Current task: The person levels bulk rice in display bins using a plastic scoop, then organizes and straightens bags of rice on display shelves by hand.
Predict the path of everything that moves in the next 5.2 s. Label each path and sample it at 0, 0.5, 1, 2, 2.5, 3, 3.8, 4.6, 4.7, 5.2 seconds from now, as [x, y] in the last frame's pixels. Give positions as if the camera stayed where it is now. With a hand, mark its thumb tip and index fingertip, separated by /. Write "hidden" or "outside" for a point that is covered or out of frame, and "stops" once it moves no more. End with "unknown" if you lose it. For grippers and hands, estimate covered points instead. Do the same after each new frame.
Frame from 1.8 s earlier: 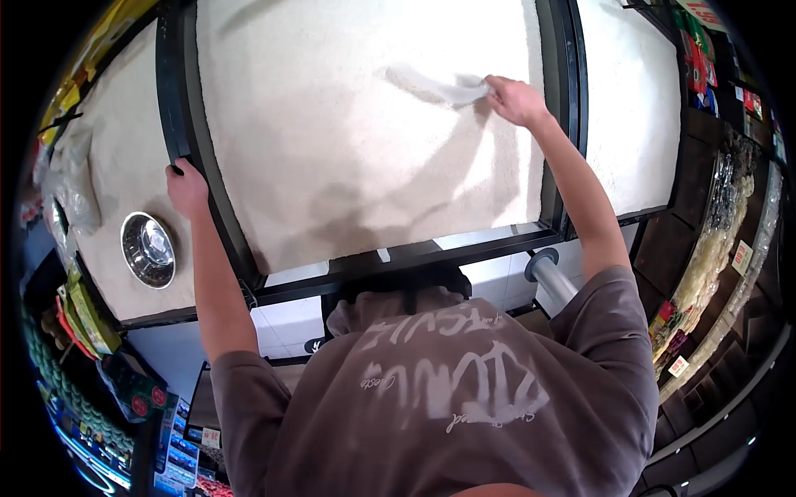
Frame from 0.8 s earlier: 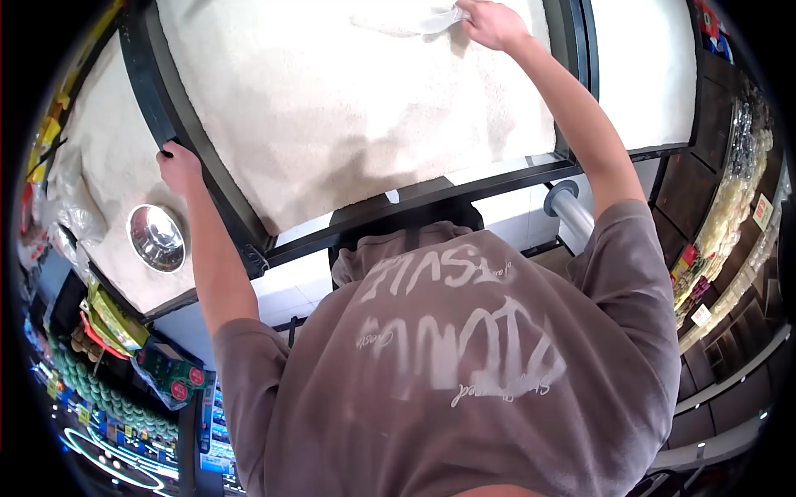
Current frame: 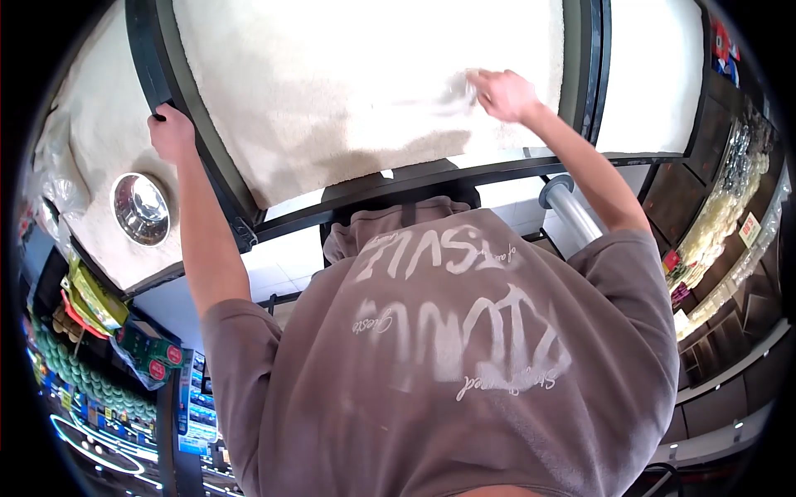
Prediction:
translucent plastic scoop: [429, 102] [457, 113] [454, 137] [399, 113] [372, 129] [358, 73] [388, 108] [326, 78] [336, 82] [470, 69]
right hand: [484, 88]/[475, 77] [503, 107]/[495, 92] [499, 121]/[487, 107] [453, 104]/[436, 90] [430, 113]/[414, 100] [420, 47]/[405, 41] [441, 66]/[419, 60] [390, 56]/[377, 45] [389, 54]/[377, 45] [495, 78]/[486, 63]

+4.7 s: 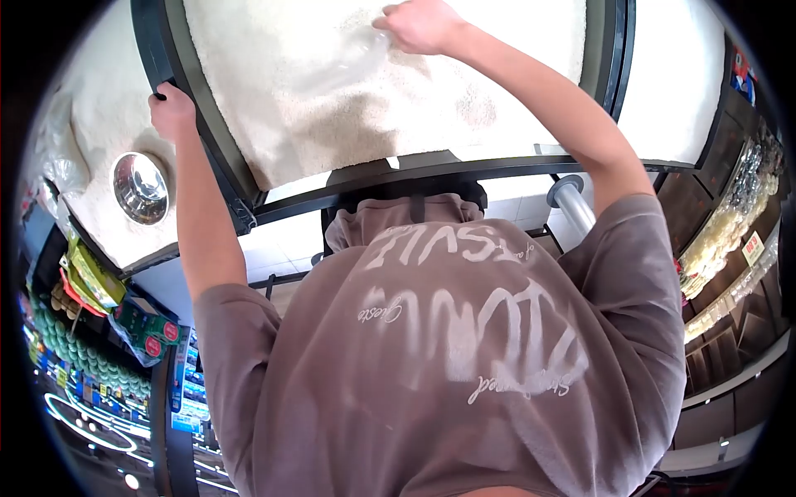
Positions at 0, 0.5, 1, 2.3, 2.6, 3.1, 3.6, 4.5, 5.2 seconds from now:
translucent plastic scoop: [346, 65] [485, 60] [482, 99] [530, 25] outside outside [316, 132] [554, 230] [249, 223]
left hand: [160, 85]/[162, 94] [159, 86]/[160, 94] [161, 85]/[166, 94] [324, 211]/[330, 213] [337, 230]/[339, 228] [342, 256]/[342, 250] [306, 218]/[310, 221] [262, 226]/[265, 240] [264, 231]/[267, 228]
right hand: [403, 39]/[391, 29] [511, 71]/[502, 55] [501, 123]/[513, 108] [515, 66]/[529, 71] outside [510, 22]/[521, 25] [368, 177]/[373, 152] [373, 293]/[397, 284] [310, 278]/[290, 258]

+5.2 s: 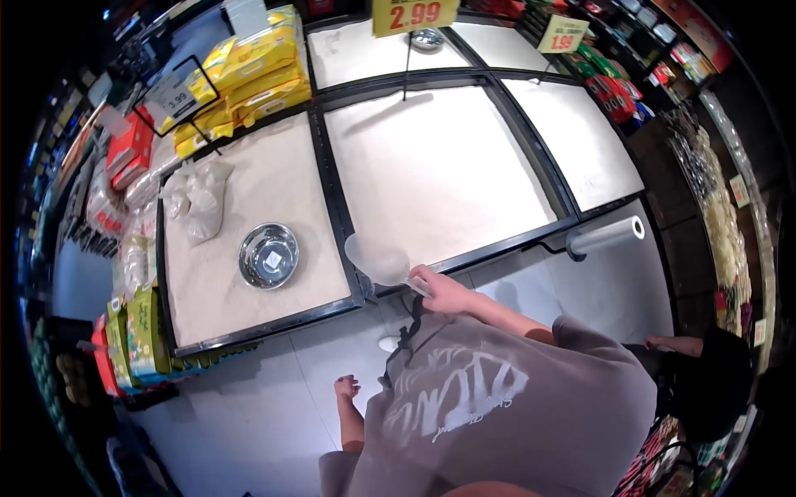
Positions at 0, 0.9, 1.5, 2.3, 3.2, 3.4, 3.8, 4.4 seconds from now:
translucent plastic scoop: [379, 260] [310, 244] [319, 256] [328, 255] stops
stainless steel bowl: [269, 256] [269, 256] [269, 256] [264, 230] [287, 197] stops
left hand: [348, 375]/[350, 374] [427, 421]/[431, 417] [342, 437]/[347, 433] [287, 439]/[297, 437] [188, 333]/[185, 329] [191, 331]/[188, 327] [195, 337]/[191, 335] [240, 426]/[244, 425]
right hand: [426, 300]/[412, 277] [317, 236]/[316, 233] [310, 275]/[318, 255] [280, 237]/[284, 239] [273, 301]/[271, 297] [271, 295]/[270, 291] [267, 290]/[271, 285] [267, 270]/[273, 268]

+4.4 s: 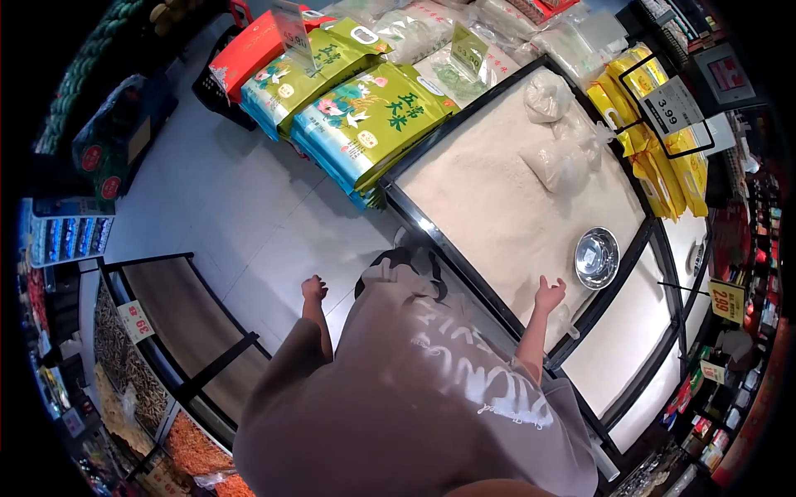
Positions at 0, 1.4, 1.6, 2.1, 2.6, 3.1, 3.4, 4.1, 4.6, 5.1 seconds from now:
green and blue rice bag: [376, 122] [376, 122] [376, 122] [374, 131] [389, 148] [371, 128] [361, 120] [389, 141] [374, 117] [365, 111]
left hand: [320, 276]/[322, 278] [275, 301]/[278, 301] [257, 284]/[261, 283] [240, 277]/[245, 278] [217, 221]/[222, 224] [211, 209]/[216, 215] [202, 183]/[206, 188] [207, 170]/[207, 178] [202, 169]/[203, 176] [244, 9]/[240, 15]
right hand: [544, 278]/[547, 282] [421, 134]/[426, 134] [438, 111]/[445, 110] [420, 82]/[432, 95] [424, 93]/[435, 93] [421, 78]/[427, 80] [397, 83]/[411, 82] [438, 95]/[441, 91] [418, 83]/[421, 88] [403, 82]/[416, 88]

